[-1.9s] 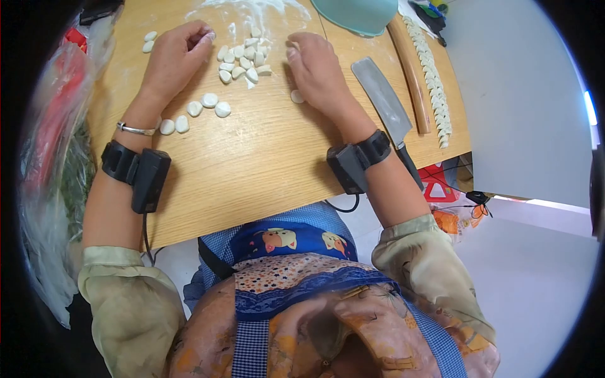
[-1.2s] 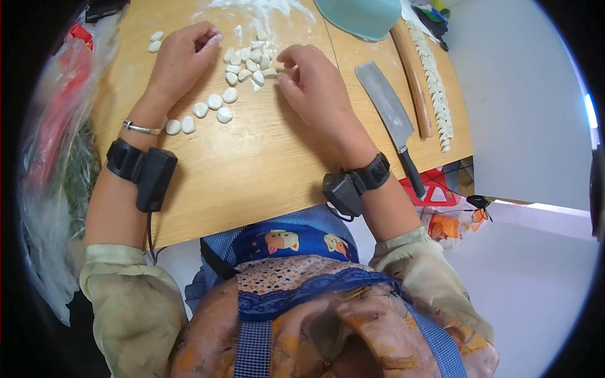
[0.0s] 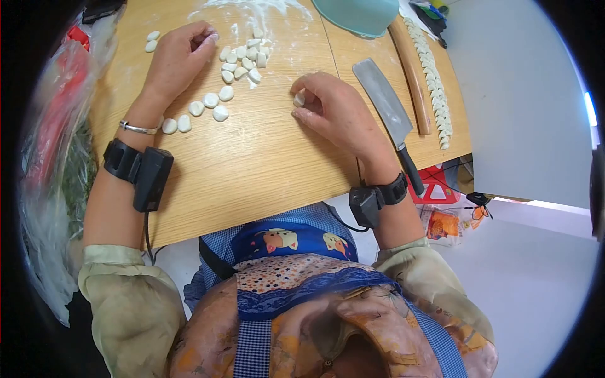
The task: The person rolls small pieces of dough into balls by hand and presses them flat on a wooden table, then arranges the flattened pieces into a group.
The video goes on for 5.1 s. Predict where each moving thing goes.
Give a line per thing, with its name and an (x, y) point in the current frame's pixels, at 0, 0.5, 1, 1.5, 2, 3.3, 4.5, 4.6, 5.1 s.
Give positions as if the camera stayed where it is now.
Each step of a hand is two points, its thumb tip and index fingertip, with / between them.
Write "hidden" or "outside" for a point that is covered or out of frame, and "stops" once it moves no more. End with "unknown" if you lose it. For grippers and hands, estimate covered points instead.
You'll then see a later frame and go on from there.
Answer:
small white dough piece: (300, 98) (301, 100) (303, 105) (301, 106) (229, 120) stops
small white dough piece: (254, 76) (254, 76) (254, 76) (254, 76) (254, 76) (297, 101) (302, 102) (231, 105) (231, 105)
right hand: (297, 106)/(304, 100) (295, 105)/(303, 100) (300, 75)/(309, 71) (287, 70)/(292, 55) (301, 63)/(304, 57) (298, 110)/(304, 98) (306, 89)/(315, 87) (303, 71)/(312, 64) (284, 70)/(290, 51)

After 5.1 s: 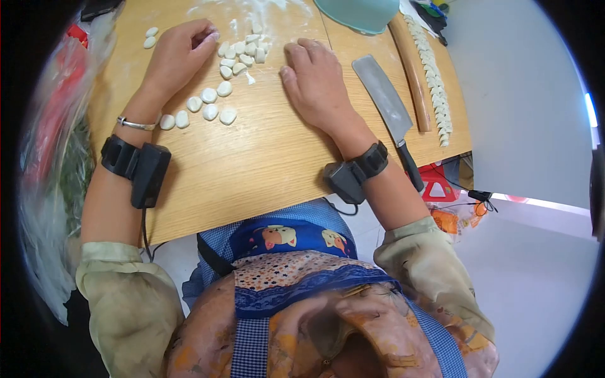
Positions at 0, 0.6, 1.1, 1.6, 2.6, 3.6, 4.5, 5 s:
small white dough piece: hidden hidden hidden (298, 91) (297, 96) (237, 122) stops
right hand: (283, 65)/(290, 47) (259, 47)/(259, 27) (243, 60)/(242, 46) (312, 89)/(300, 70) (297, 102)/(303, 95) (311, 85)/(321, 81) (305, 73)/(310, 63) (323, 69)/(326, 66)

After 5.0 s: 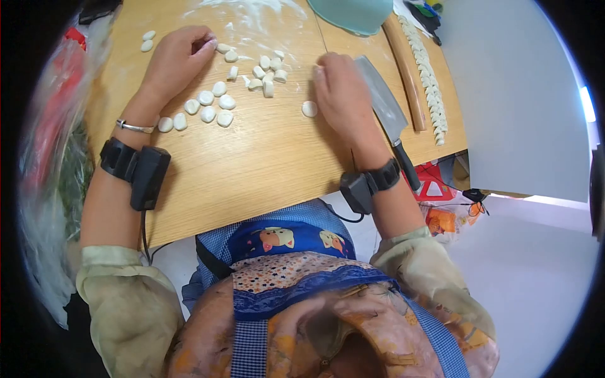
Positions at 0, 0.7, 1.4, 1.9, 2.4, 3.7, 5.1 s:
small white dough piece: (268, 90) (268, 86) (305, 108) (306, 110) (310, 111) (247, 113) (247, 113)
small white dough piece: (281, 76) (281, 76) (281, 76) (281, 76) (281, 76) (281, 76) (306, 96)
right hand: (318, 71)/(321, 67) (269, 93)/(276, 81) (301, 116)/(313, 107) (301, 116)/(312, 111) (304, 116)/(314, 113) (311, 96)/(309, 95) (307, 105)/(310, 98)

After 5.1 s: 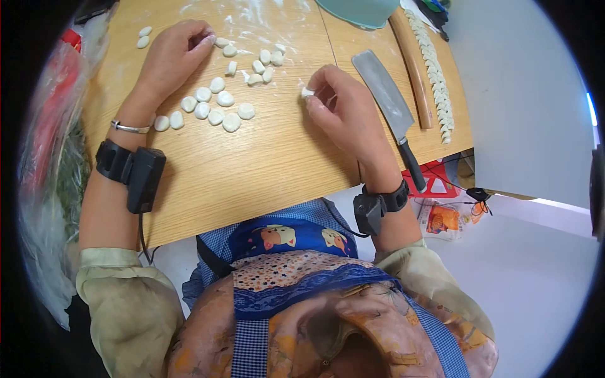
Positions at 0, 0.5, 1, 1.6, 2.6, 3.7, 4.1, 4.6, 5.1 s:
small white dough piece: (307, 93) (306, 100) (307, 103) (254, 112) stops
small white dough piece: (268, 75) (268, 75) (268, 75) (268, 75) (268, 75) hidden hidden (265, 105) (265, 105)
right hand: (309, 102)/(313, 95) (306, 104)/(308, 99) (302, 61)/(308, 50) (301, 60)/(304, 53) (271, 83)/(276, 72) (310, 74)/(316, 64) (313, 69)/(315, 60) (330, 63)/(330, 60) (267, 84)/(263, 77)

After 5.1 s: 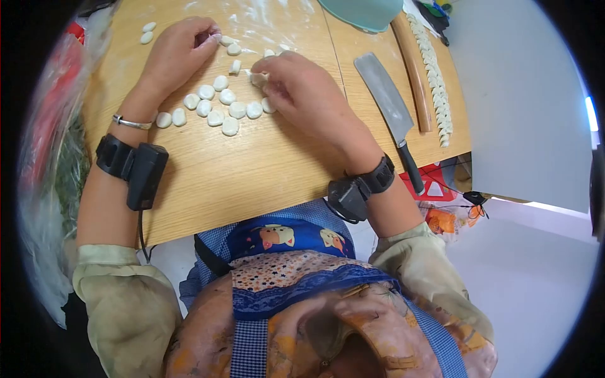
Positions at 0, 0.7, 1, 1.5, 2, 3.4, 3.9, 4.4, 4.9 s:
small white dough piece: (258, 79) (312, 101) (312, 103) (325, 101) (317, 108) hidden (261, 115) stops
small white dough piece: (264, 67) (264, 67) (264, 67) (264, 67) (264, 67) (264, 67) (264, 67) (309, 98) (311, 106)
right hand: (271, 84)/(267, 77) (314, 110)/(319, 101) (314, 111)/(319, 103) (325, 107)/(327, 98) (319, 114)/(324, 107) (310, 75)/(317, 72) (280, 82)/(277, 78) (311, 103)/(317, 100) (315, 118)/(310, 101)

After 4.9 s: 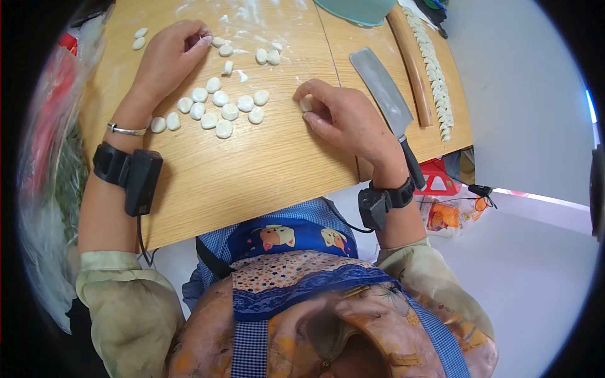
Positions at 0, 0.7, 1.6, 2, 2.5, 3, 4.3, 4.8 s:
small white dough piece: (306, 104) (309, 105) (231, 110) stops
right hand: (311, 116)/(305, 99) (313, 112)/(316, 103) (299, 68)/(311, 67) (292, 69)/(304, 66) (324, 65)/(324, 73) (235, 71)/(234, 61) (293, 108)/(302, 102) (286, 66)/(296, 68)

